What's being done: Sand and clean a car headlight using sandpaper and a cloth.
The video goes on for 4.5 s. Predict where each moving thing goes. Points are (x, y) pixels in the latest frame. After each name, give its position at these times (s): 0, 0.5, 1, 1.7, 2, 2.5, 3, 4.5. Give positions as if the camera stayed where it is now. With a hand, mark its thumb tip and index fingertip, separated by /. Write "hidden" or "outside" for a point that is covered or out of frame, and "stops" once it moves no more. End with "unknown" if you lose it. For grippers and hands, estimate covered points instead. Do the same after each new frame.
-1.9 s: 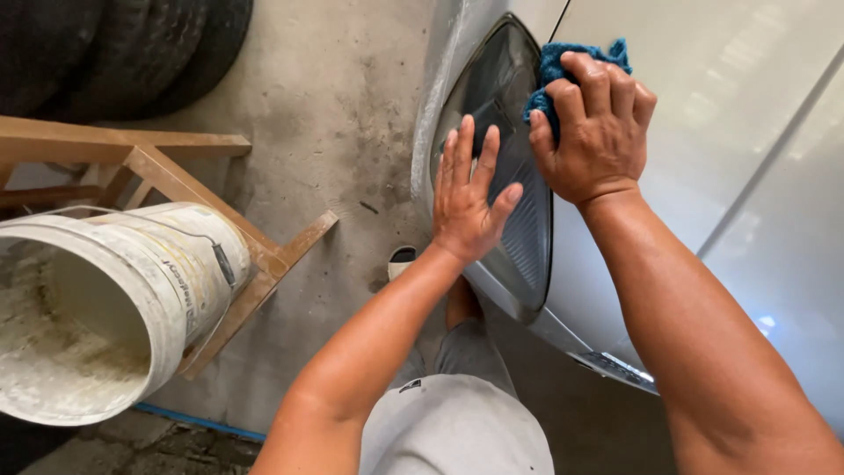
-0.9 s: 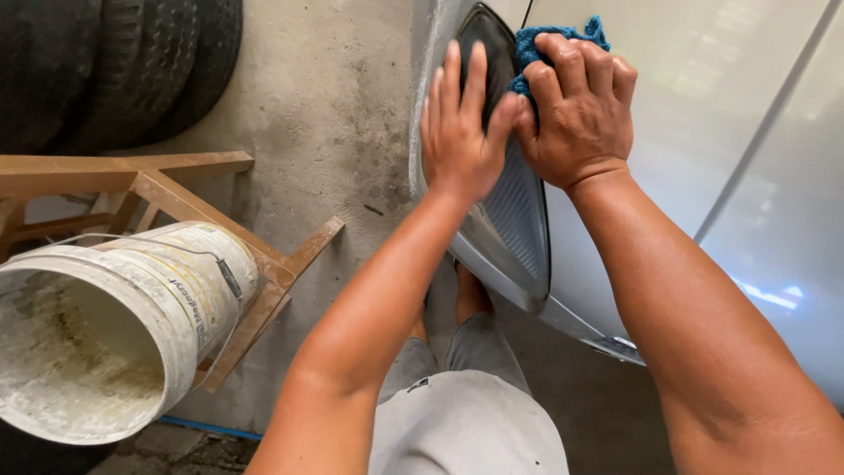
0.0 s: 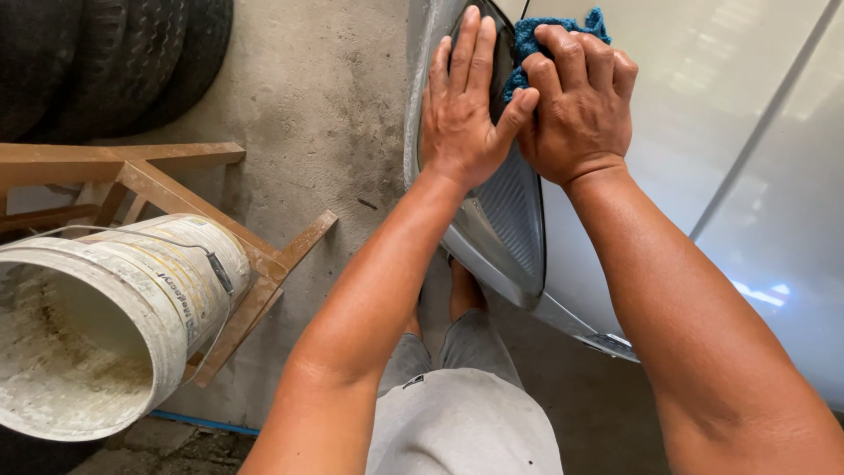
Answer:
blue cloth: (546, 42) (550, 41) (546, 42) (541, 41) (537, 47) (540, 42) (538, 45) (531, 52)
dark grey sandpaper block: hidden hidden hidden (425, 154) hidden hidden hidden (441, 126)
left hand: (533, 98)/(486, 21) (548, 135)/(505, 50) (512, 108)/(468, 45) (464, 189)/(422, 144) (504, 121)/(457, 57) (487, 113)/(444, 57) (481, 140)/(431, 87) (458, 141)/(417, 110)

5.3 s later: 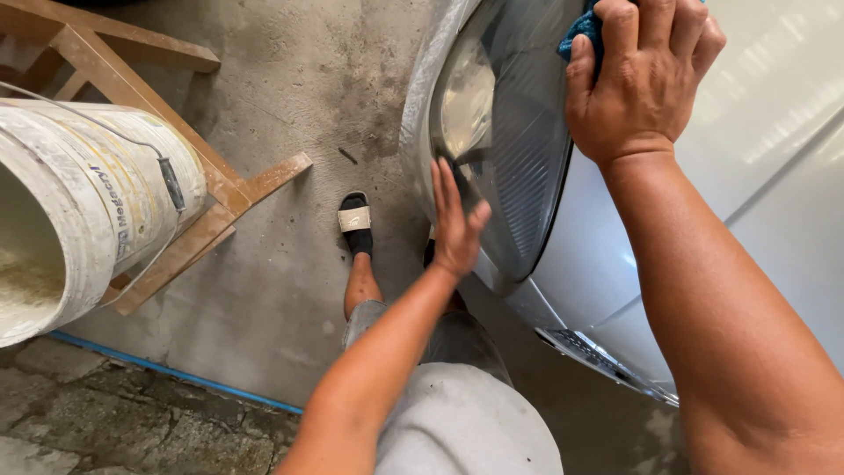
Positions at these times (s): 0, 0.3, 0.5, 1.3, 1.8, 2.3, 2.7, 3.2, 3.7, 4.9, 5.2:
blue cloth: (588, 26) (584, 33) (584, 32) (600, 19) outside stops
dark grey sandpaper block: (455, 177) (462, 163) (467, 152) hidden hidden hidden (489, 164) (487, 129) (474, 97) hidden hidden
left hand: (485, 208)/(441, 162) (488, 132)/(439, 85) (525, 209)/(467, 145) (539, 122)/(486, 50) (551, 127)/(503, 43) (549, 152)/(509, 73) (531, 227)/(494, 156) (532, 204)/(494, 123) (507, 151)/(466, 81) (508, 113)/(465, 49) (491, 134)/(454, 71)

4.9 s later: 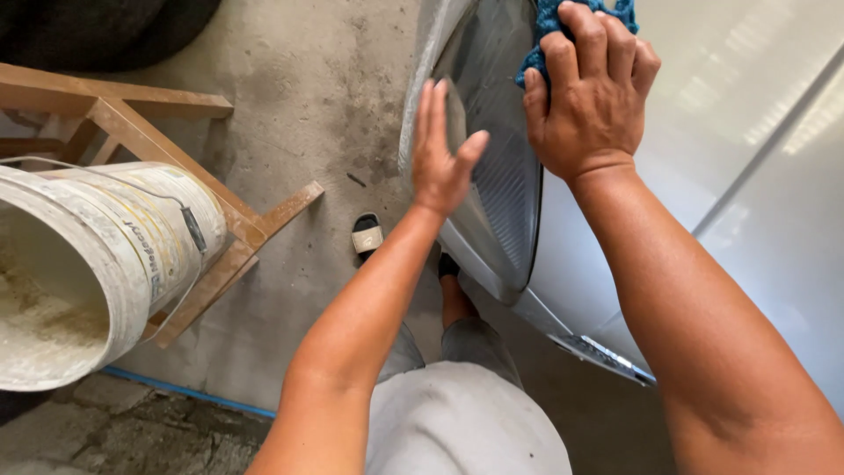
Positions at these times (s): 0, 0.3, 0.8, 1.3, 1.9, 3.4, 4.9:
blue cloth: (562, 26) (562, 27) (563, 24) (555, 22) (459, 191) (526, 155) (517, 157)
dark grey sandpaper block: hidden hidden (439, 115) (436, 199) (381, 272) (415, 282) (503, 258)
left hand: (483, 135)/(439, 80) (470, 156)/(431, 101) (451, 133)/(437, 93) (434, 205)/(421, 174) (369, 271)/(382, 239) (417, 296)/(405, 265) (548, 282)/(488, 248)
right hand: (543, 86)/(552, 58) (542, 79)/(552, 56) (543, 82)/(556, 55) (532, 81)/(540, 46) (455, 244)/(451, 216) (511, 213)/(491, 169) (501, 212)/(484, 173)

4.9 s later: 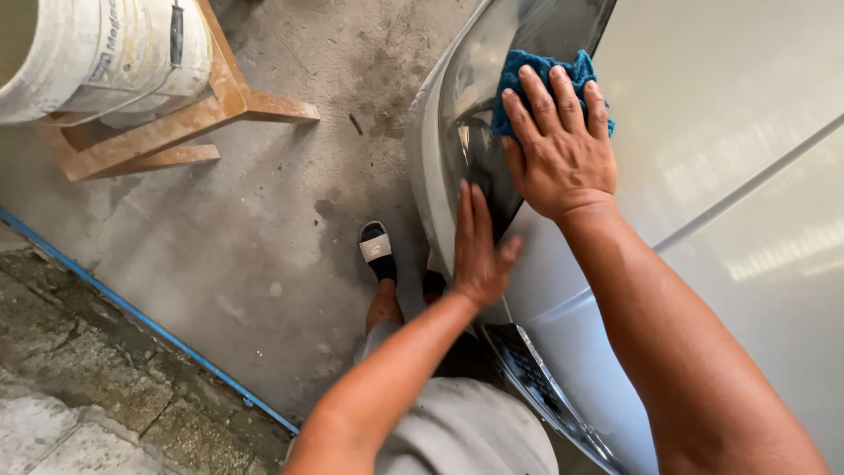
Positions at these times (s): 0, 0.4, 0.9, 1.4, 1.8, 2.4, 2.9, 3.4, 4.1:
dark grey sandpaper block: (485, 201) (489, 163) (470, 142) (455, 112) (457, 66) (458, 52) (476, 61) (491, 184) (485, 187)
left hand: (519, 238)/(474, 187) (522, 210)/(479, 161) (500, 171)/(457, 136) (486, 133)/(450, 108) (477, 88)/(462, 62) (472, 70)/(455, 47) (499, 98)/(466, 60) (519, 228)/(479, 176) (511, 225)/(469, 180)
right hand: (508, 142)/(510, 93) (512, 141)/(515, 92) (514, 135)/(521, 83) stops

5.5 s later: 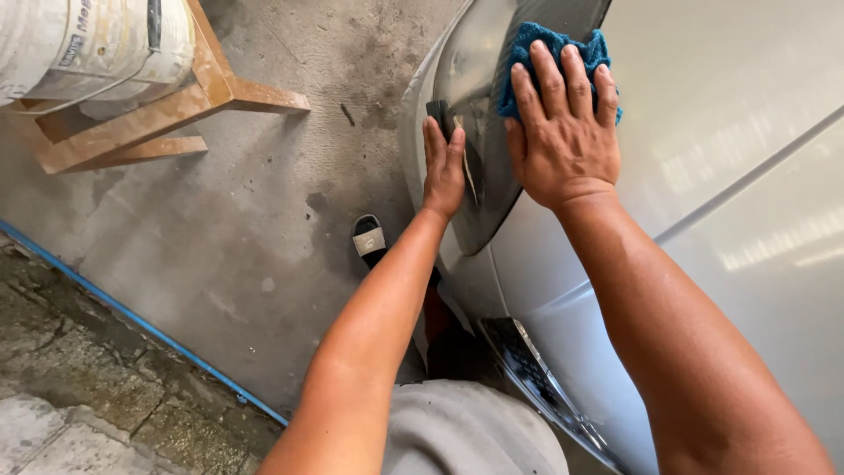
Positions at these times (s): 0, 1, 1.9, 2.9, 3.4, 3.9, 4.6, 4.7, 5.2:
dark grey sandpaper block: (439, 119) (457, 173) (444, 164) (462, 199) (467, 190) (460, 151) (474, 158) (463, 117) (476, 108)
left hand: (458, 140)/(429, 121) (480, 194)/(445, 166) (450, 180)/(436, 168) (481, 221)/(453, 204) (495, 228)/(458, 196) (496, 190)/(454, 156) (514, 210)/(466, 161) (498, 153)/(451, 116) (511, 161)/(470, 115)

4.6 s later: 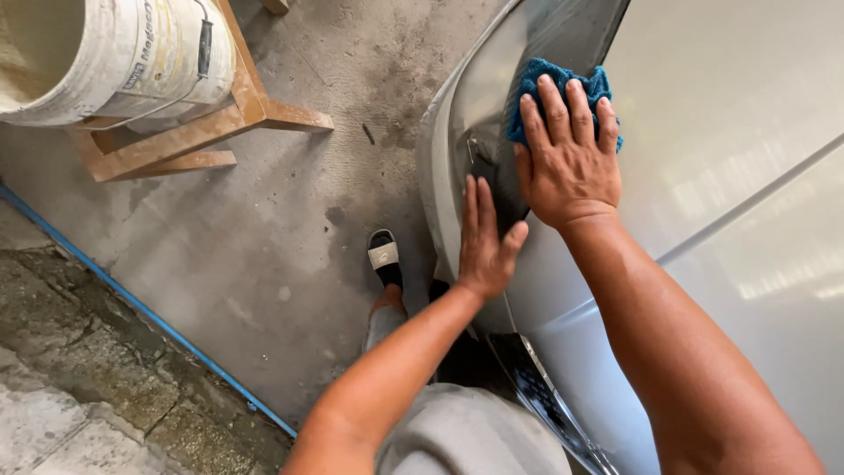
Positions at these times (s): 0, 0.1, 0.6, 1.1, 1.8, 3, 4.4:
blue cloth: (562, 92) (558, 92) (565, 97) (565, 99) (565, 95) (563, 93) (473, 213)
dark grey sandpaper block: (485, 177) (475, 139) (488, 131) (490, 122) (486, 69) (490, 81) (344, 283)
left hand: (521, 227)/(478, 180) (508, 173)/(465, 138) (519, 181)/(483, 138) (522, 173)/(487, 127) (511, 110)/(481, 73) (503, 120)/(485, 84) (342, 288)/(351, 262)
right hand: (518, 147)/(527, 95) (518, 148)/(527, 98) (519, 147)/(529, 97) (524, 148)/(533, 96) (524, 147)/(533, 97) (522, 145)/(532, 96) (456, 254)/(460, 236)

